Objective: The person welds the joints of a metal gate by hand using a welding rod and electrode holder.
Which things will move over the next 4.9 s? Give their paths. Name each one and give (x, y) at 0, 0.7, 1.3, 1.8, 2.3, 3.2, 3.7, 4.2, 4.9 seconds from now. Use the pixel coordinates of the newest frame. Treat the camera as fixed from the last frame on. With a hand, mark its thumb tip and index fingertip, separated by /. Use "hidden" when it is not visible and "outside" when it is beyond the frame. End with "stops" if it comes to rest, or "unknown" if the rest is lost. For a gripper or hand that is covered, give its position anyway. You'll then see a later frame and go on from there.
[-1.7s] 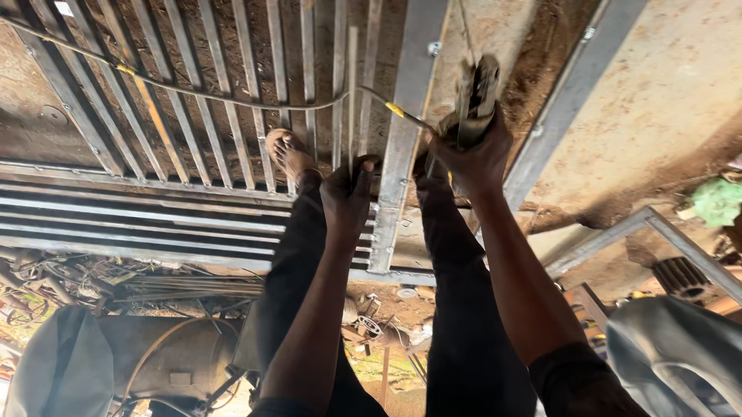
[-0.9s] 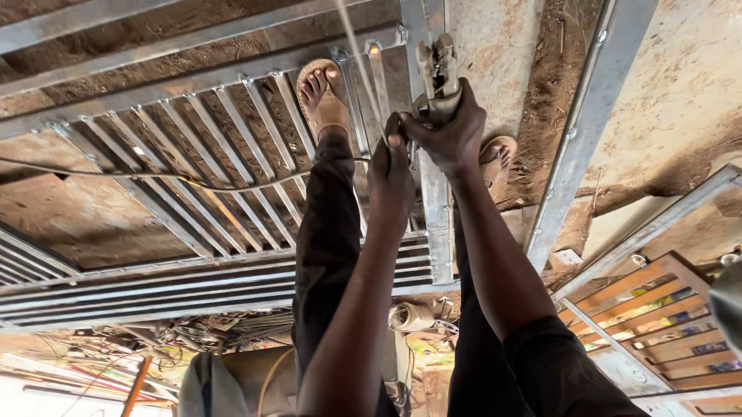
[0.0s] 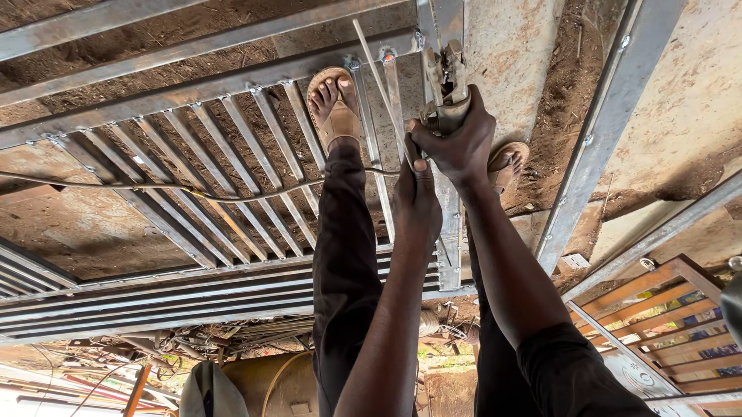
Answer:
metal electrode holder: (449, 93) (451, 88) (452, 83) (452, 86) (452, 83) (455, 79) (456, 79) (461, 86) (457, 86)
thin welding rod: (397, 133) (405, 135) (407, 133) (406, 134) (408, 133) (413, 135) stops
left hand: (422, 154)/(412, 131) (424, 161)/(428, 161) (425, 166)/(421, 148) (423, 164)/(424, 162) (426, 155)/(432, 145) stops
right hand: (415, 123)/(460, 88) (419, 121)/(444, 96) (417, 116)/(445, 90) (417, 124)/(445, 97) (419, 119)/(446, 89) (420, 113)/(447, 83) (421, 117)/(449, 86) (425, 118)/(448, 91) (421, 120)/(446, 93)

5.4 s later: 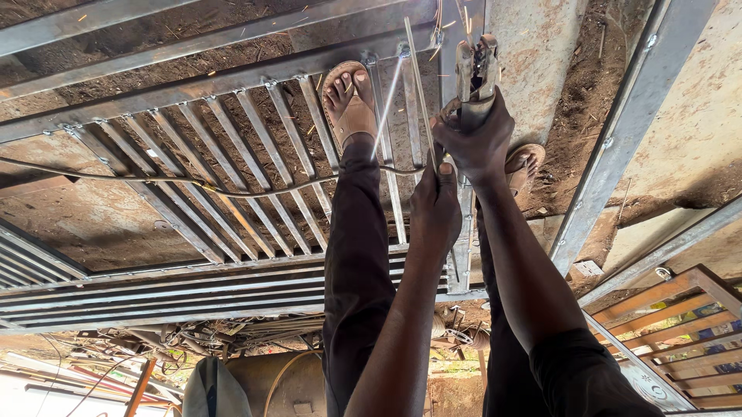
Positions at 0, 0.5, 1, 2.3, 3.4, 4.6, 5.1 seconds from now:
metal electrode holder: (477, 87) (478, 84) (477, 83) (477, 79) (464, 66) (459, 60) (459, 58)
left hand: (446, 159)/(442, 139) (447, 162)/(443, 143) (445, 163)/(447, 149) (446, 166)/(444, 152) (449, 162)/(444, 154) (449, 165)/(449, 157) (450, 157)/(451, 152)
right hand: (437, 118)/(463, 87) (438, 116)/(465, 89) (435, 115)/(464, 87) (436, 112)/(465, 85) (420, 97)/(462, 70) (420, 103)/(466, 69) (428, 100)/(482, 62)

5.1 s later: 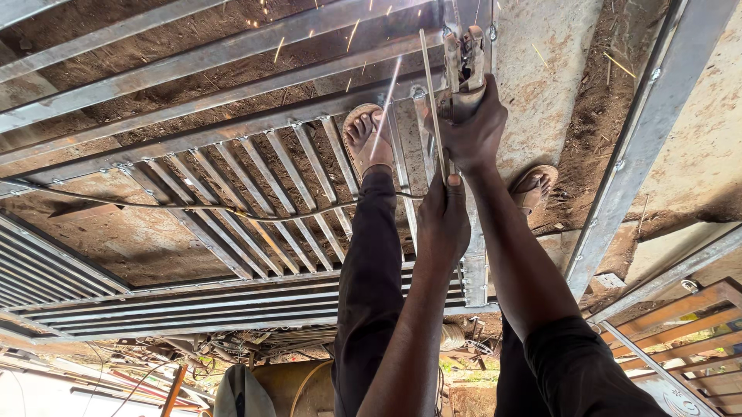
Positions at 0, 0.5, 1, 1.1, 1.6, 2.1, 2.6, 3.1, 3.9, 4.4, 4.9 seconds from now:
metal electrode holder: (465, 75) (466, 74) (465, 74) (465, 75) (466, 75) (468, 75) (494, 79) (503, 31) outside outside outside
thin welding rod: (441, 148) (440, 148) (439, 148) (439, 149) (439, 150) (441, 150) (424, 130) (437, 77) (433, 16) (445, 16) (446, 27)
left hand: (455, 172)/(457, 166) (454, 175)/(459, 177) (454, 173)/(456, 181) (452, 175)/(455, 171) (455, 177)/(450, 171) (454, 176)/(458, 173) (440, 157)/(445, 165) (456, 118)/(451, 97) (458, 16)/(456, 20) (469, 15)/(470, 28) (463, 39)/(481, 51)
right hand: (435, 115)/(487, 78) (435, 115)/(489, 74) (431, 112)/(490, 74) (427, 113)/(488, 74) (428, 112)/(487, 76) (434, 112)/(473, 79) (448, 110)/(481, 81) (451, 70)/(504, 29) outside outside (454, 6)/outside

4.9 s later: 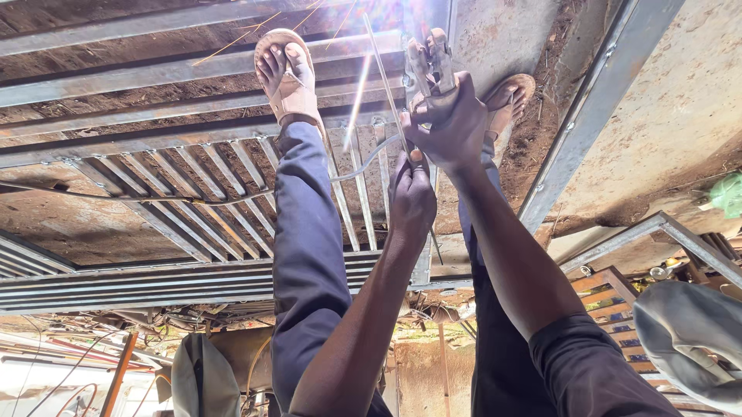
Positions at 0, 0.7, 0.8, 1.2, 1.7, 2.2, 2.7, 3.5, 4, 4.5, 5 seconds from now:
metal electrode holder: (434, 78) (437, 74) (438, 73) (438, 72) (443, 72) (441, 73) (440, 72) (440, 71) (439, 70) (440, 69) (463, 65)
thin welding rod: (401, 132) (405, 132) (406, 132) (406, 132) (410, 132) (410, 134) (409, 132) (410, 132) (410, 132) (410, 132) (417, 127)
left hand: (414, 150)/(429, 152) (419, 149)/(426, 136) (419, 148)/(427, 138) (420, 147)/(418, 124) (423, 154)/(432, 157) (424, 151)/(430, 142) (422, 150)/(429, 135) stops
right hand: (409, 115)/(447, 79) (409, 113)/(442, 79) (411, 115)/(447, 77) (410, 112)/(442, 80) (412, 110)/(444, 74) (415, 112)/(443, 77) (415, 113)/(459, 67) (413, 110)/(448, 72) (413, 112)/(445, 74) (414, 110)/(446, 74) (424, 102)/(458, 66)

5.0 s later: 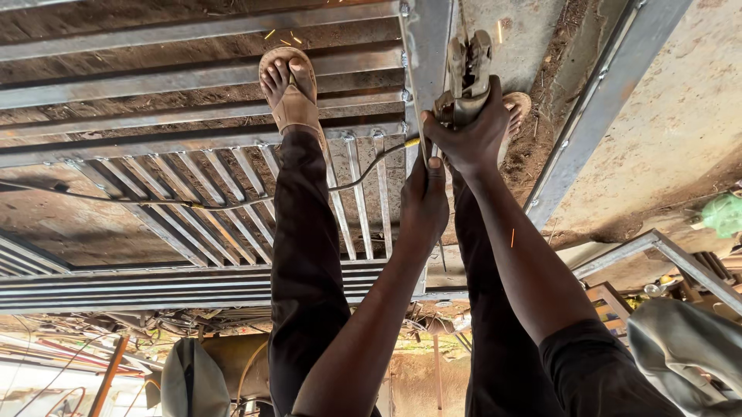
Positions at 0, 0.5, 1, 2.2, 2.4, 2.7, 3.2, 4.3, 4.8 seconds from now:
metal electrode holder: (468, 79) (470, 66) (464, 61) (465, 55) (465, 54) (464, 62) (438, 57) (442, 53) (443, 51)
thin welding rod: (422, 137) (420, 123) (418, 119) (420, 122) (419, 122) (419, 123) (406, 127) stops
left hand: (433, 158)/(433, 145) (435, 142)/(429, 125) (433, 138)/(427, 123) (434, 142)/(427, 131) (437, 143)/(430, 128) (430, 141)/(432, 131) (421, 140)/(425, 151) (422, 143)/(421, 139) (422, 141)/(427, 136)
right hand: (430, 114)/(464, 79) (428, 94)/(461, 67) (424, 93)/(468, 69) (428, 92)/(468, 65) (429, 90)/(465, 73) (425, 96)/(478, 63) (409, 96)/(456, 53) (411, 91)/(448, 55) (415, 100)/(470, 53)

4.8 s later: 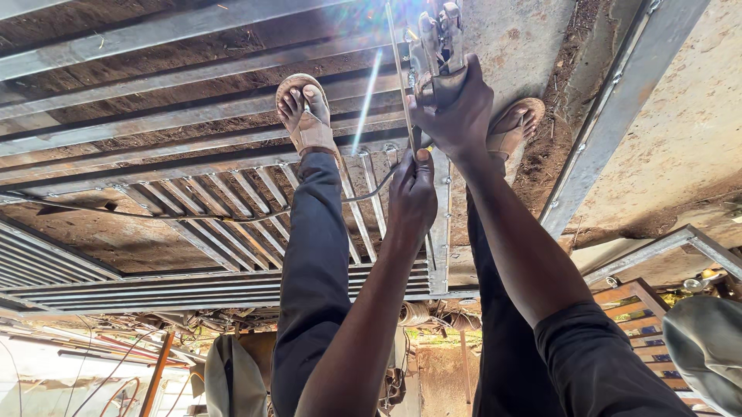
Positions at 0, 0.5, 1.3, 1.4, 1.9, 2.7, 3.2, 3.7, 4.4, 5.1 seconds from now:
left hand: (422, 148)/(429, 142) (424, 149)/(420, 126) (427, 150)/(427, 135) (424, 151)/(422, 135) (424, 152)/(432, 159) (424, 150)/(425, 149) (426, 150)/(428, 137) (425, 153)/(429, 142) (424, 149)/(423, 144) (421, 152)/(418, 131)
right hand: (417, 106)/(471, 56) (412, 97)/(443, 63) (418, 95)/(452, 63) (417, 94)/(450, 64) (417, 96)/(459, 66) (419, 97)/(473, 52) (418, 95)/(453, 59) (415, 92)/(447, 58) (419, 86)/(449, 57) (410, 91)/(442, 61)

